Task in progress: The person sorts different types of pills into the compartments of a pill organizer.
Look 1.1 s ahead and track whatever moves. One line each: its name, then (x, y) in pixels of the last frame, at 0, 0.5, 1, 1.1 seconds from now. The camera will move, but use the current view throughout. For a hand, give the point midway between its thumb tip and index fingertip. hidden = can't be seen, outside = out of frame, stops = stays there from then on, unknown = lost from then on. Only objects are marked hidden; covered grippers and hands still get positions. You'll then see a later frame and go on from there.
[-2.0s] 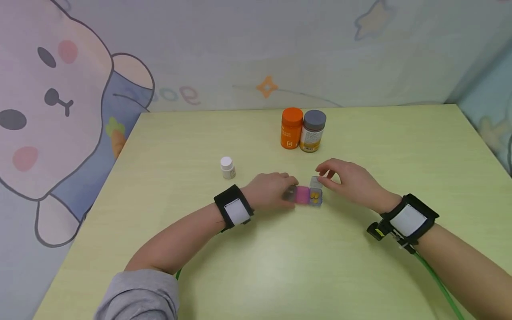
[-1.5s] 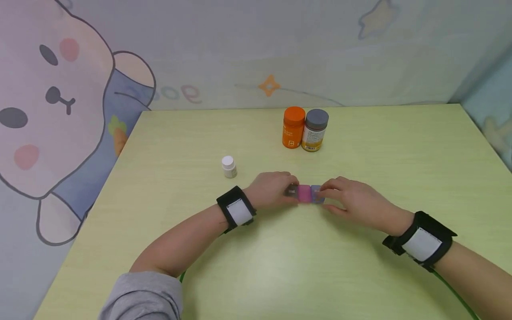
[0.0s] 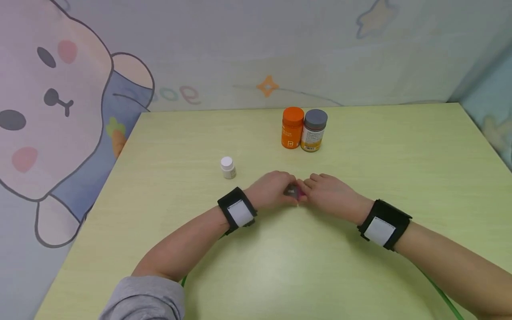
right hand: (304, 190) (305, 177) (301, 172) (305, 171)

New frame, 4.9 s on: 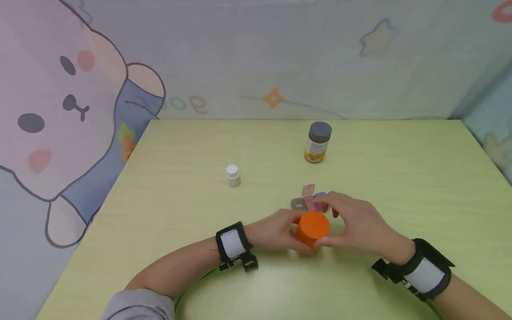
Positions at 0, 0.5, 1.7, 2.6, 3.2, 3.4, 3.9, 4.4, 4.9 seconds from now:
orange bottle cap: (314, 225) (314, 225) (314, 223) (315, 223) (338, 201) (352, 197) (367, 211) (366, 216) (366, 216)
left hand: (319, 232) (320, 232) (319, 233) (317, 232) (319, 232) (319, 232) (319, 232) (315, 232) (301, 203)
right hand: (317, 218) (328, 220) (321, 219) (312, 221) (338, 199) (349, 196) (364, 212) (344, 205) (316, 220)

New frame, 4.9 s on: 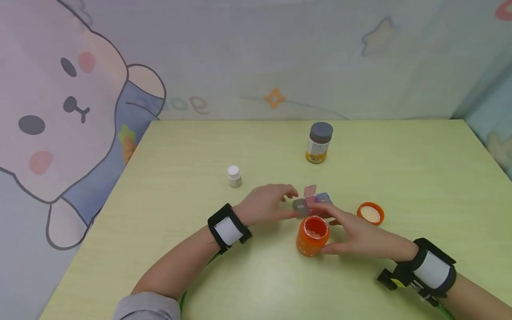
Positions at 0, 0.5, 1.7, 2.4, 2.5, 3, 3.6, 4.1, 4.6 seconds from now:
orange pill bottle: (312, 238) (312, 238) (334, 202) (329, 199) (329, 199) (328, 199) (327, 200) (327, 199) (335, 194)
right hand: (318, 221) (311, 231) (330, 199) (330, 199) (330, 199) (330, 199) (331, 198) (330, 196) (334, 195)

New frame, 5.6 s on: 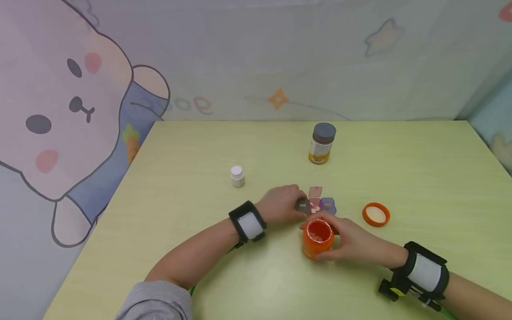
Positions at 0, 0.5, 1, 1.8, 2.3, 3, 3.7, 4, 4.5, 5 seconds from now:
orange bottle cap: (376, 214) (376, 214) (376, 215) (355, 204) (329, 225) (326, 233) stops
left hand: (309, 205) (307, 192) (330, 233) (327, 236) stops
right hand: (314, 232) (340, 220) (366, 212) (345, 198) (327, 213) (322, 225) (328, 219) (334, 218) (322, 217) (313, 227)

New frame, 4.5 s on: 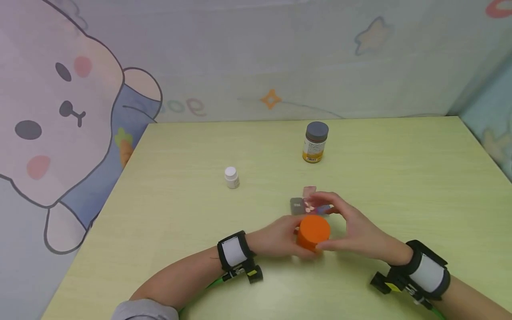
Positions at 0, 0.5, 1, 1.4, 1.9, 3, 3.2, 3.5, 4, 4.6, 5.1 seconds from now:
orange pill bottle: (311, 241) (312, 240) (311, 241) (311, 240) (311, 240) (310, 242) (306, 242) (302, 240) (267, 220) (223, 197) (211, 188)
orange bottle cap: (314, 229) (315, 230) (315, 230) (314, 230) (314, 230) (313, 231) (309, 231) (304, 229) (265, 207) (218, 184) (206, 174)
left hand: (321, 237) (320, 235) (322, 235) (321, 236) (320, 235) (320, 235) (317, 236) (311, 235) (280, 214) (238, 191) (225, 172)
right hand: (316, 215) (307, 225) (325, 227) (316, 220) (307, 226) (312, 226) (312, 224) (315, 222) (321, 217) (323, 215) (327, 211)

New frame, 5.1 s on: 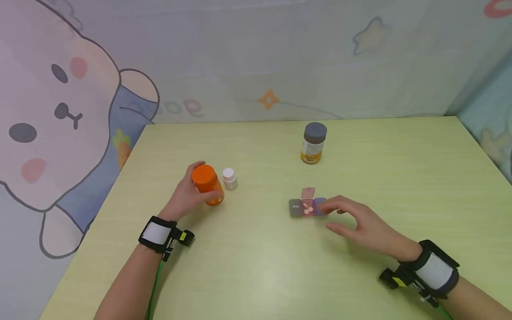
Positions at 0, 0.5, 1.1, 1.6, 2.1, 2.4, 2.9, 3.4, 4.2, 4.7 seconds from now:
left hand: (223, 174) (289, 187) (302, 205) (302, 205) (302, 205) (302, 205) (300, 207) (298, 185) (288, 178) unknown
right hand: (326, 212) (322, 192) (313, 200) (314, 215) (310, 203) (308, 206) (309, 206) (309, 206) (313, 185) unknown

